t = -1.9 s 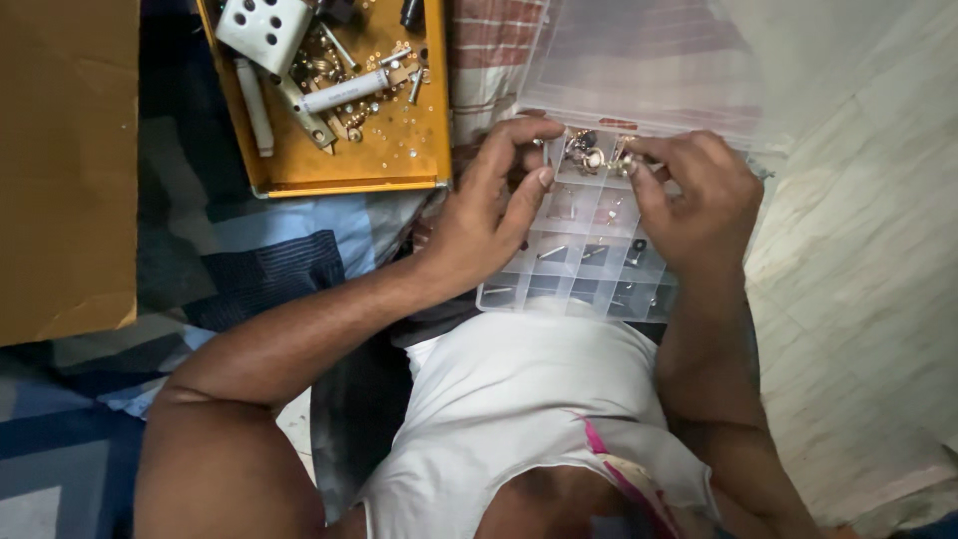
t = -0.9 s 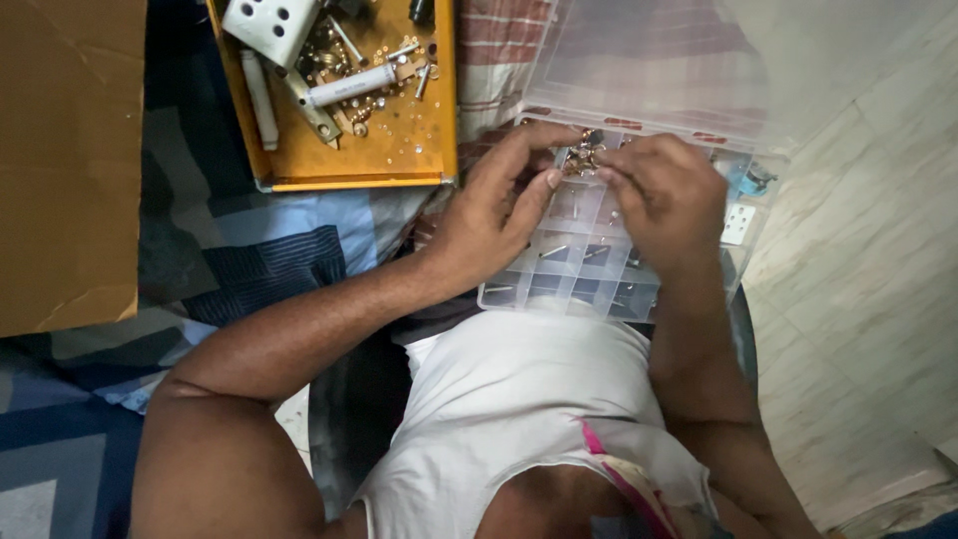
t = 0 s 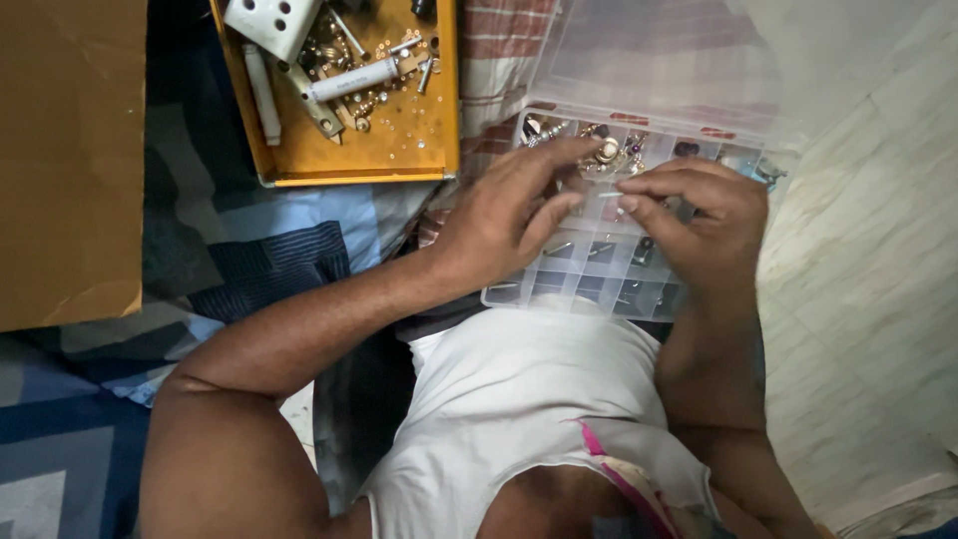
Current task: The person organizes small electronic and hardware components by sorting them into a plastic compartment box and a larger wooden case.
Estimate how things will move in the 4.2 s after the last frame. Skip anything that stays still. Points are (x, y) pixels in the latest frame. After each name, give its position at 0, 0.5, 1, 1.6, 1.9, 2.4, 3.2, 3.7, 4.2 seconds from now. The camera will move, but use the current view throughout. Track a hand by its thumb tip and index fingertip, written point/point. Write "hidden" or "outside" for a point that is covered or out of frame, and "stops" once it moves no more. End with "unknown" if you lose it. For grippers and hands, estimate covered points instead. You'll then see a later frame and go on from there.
small thin metal pin: (611, 195) (602, 178) (592, 180) hidden hidden hidden hidden hidden hidden
left hand: (578, 209)/(592, 142) (566, 189)/(569, 125) (568, 190)/(570, 129) (562, 191)/(568, 133) (554, 198)/(559, 164) (556, 216)/(567, 198) (557, 217)/(563, 191) (556, 227)/(557, 199) (549, 234)/(551, 205)
right hand: (620, 202)/(625, 181) (623, 186)/(620, 163) (607, 181)/(613, 172) (649, 160)/(638, 143) (548, 142)/(543, 120) (371, 73)/(343, 69) (406, 33)/(385, 30) (340, 20)/(348, 23) (322, 70)/(341, 63)

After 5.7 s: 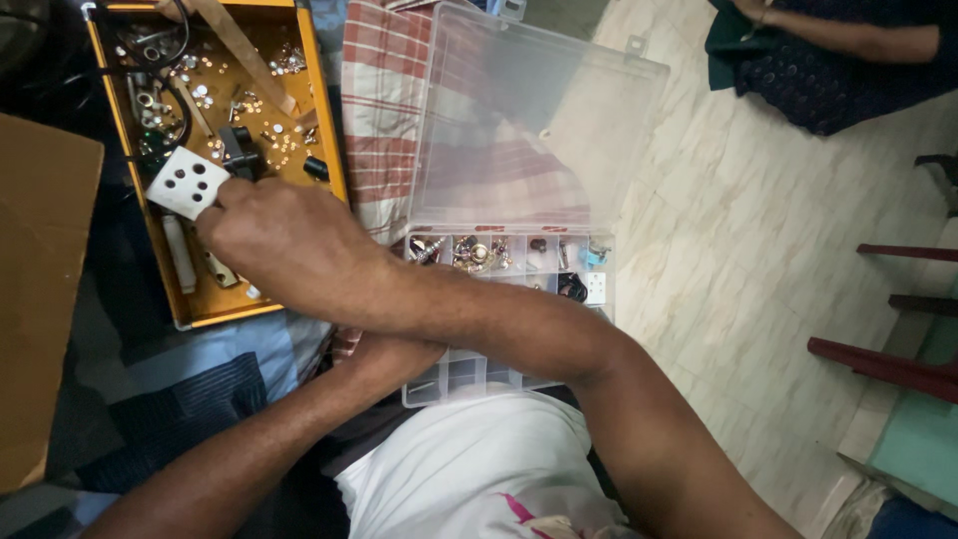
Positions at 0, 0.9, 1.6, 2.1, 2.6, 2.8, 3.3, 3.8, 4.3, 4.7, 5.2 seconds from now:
white electrical socket: (187, 183) (186, 175) (168, 185) stops
gold beaded chain: hidden hidden (226, 213) hidden hidden hidden (433, 285) (447, 283) (458, 271) stops
small flat wooden stick: hidden hidden hidden hidden hidden hidden (432, 303) (431, 319) (424, 316) (420, 319) (424, 324)
left hand: (459, 322)/(455, 293) (457, 324)/(456, 296) (454, 315)/(450, 286) (440, 272)/(455, 271) (391, 243)/(453, 243) (396, 244)/(456, 247) (409, 252)/(452, 251) (432, 275)/(454, 262) (434, 280)/(453, 263) (420, 270)/(453, 266) (387, 256)/(464, 257)
right hand: (245, 232)/(238, 219) (243, 219)/(234, 211) (256, 227)/(241, 220) (377, 205)/(348, 194) (436, 284)/(418, 268) (426, 302)/(412, 286) (438, 287)/(430, 259) (467, 268)/(455, 248) (479, 280)/(474, 248) (479, 284)/(467, 265) (475, 282)/(473, 253)

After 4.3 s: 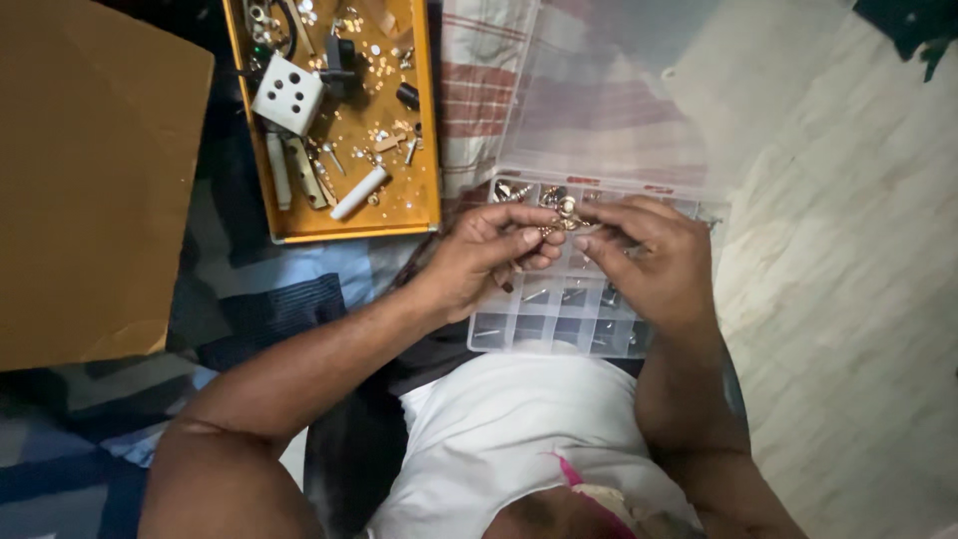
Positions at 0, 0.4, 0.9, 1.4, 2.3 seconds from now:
gold beaded chain: (560, 226) (558, 236) (565, 231) (595, 215) (526, 219)
left hand: (534, 232)/(555, 217) (522, 218)/(555, 221) (492, 198)/(568, 213) (502, 207)/(563, 199) (498, 208)/(546, 196)
right hand: (583, 238)/(585, 203) (582, 242)/(574, 220) (577, 240)/(582, 209) (610, 225)/(616, 212) (603, 271)/(605, 260)

